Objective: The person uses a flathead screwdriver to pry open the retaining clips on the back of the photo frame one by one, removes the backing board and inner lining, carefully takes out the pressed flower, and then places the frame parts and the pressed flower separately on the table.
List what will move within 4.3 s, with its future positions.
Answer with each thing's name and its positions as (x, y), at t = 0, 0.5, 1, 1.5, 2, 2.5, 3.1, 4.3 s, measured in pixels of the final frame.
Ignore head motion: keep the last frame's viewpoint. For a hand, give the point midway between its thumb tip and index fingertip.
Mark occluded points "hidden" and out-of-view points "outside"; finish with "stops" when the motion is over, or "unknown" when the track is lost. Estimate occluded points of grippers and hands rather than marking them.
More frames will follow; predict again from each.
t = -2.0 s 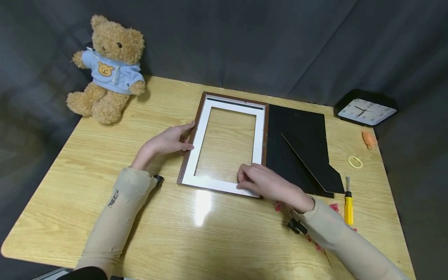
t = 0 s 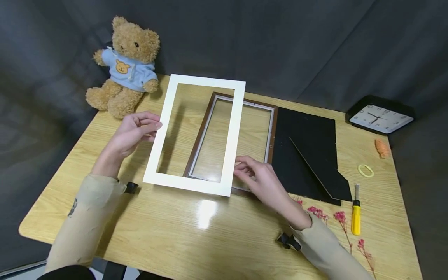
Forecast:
white rectangular mat board: (197, 133) (163, 136) (145, 148) (144, 161) (140, 162) stops
left hand: (161, 122) (130, 127) (117, 137) (116, 150) (111, 150) (110, 150) (118, 138) (198, 140)
right hand: (236, 168) (233, 186) (243, 195) (243, 195) (242, 196) (242, 197) (243, 197) (275, 167)

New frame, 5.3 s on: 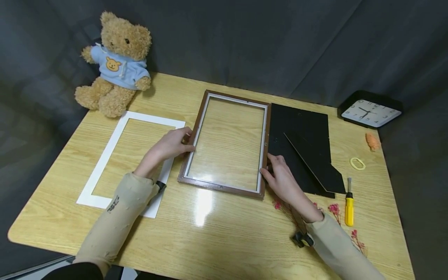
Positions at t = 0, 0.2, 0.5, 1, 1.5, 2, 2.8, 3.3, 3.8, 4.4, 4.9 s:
clear plastic sheet: hidden hidden hidden hidden hidden hidden (224, 140) (225, 141) (225, 141) (233, 140) (232, 141)
left hand: (195, 143) (195, 141) (193, 139) (194, 136) (193, 134) (194, 132) (196, 132) (197, 134) (196, 135) (197, 140) (197, 141)
right hand: (268, 162) (267, 162) (266, 162) (267, 162) (266, 161) (267, 160) (263, 159) (237, 175) (237, 177) (266, 162) (273, 155)

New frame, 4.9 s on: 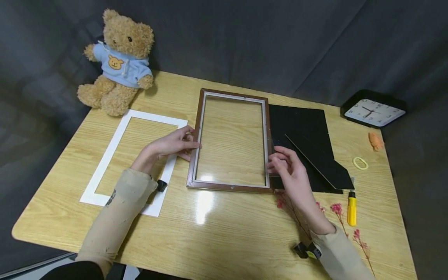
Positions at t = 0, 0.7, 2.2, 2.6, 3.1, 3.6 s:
brown wooden photo frame: (231, 139) (231, 144) (218, 178) (216, 183) (216, 189) (216, 189)
clear plastic sheet: (234, 140) (233, 143) (241, 80) (230, 81) (224, 92) (221, 100)
left hand: (199, 140) (198, 147) (185, 177) (180, 185) (180, 189) (181, 192)
right hand: (276, 155) (272, 154) (284, 54) (264, 54) (257, 64) (251, 78)

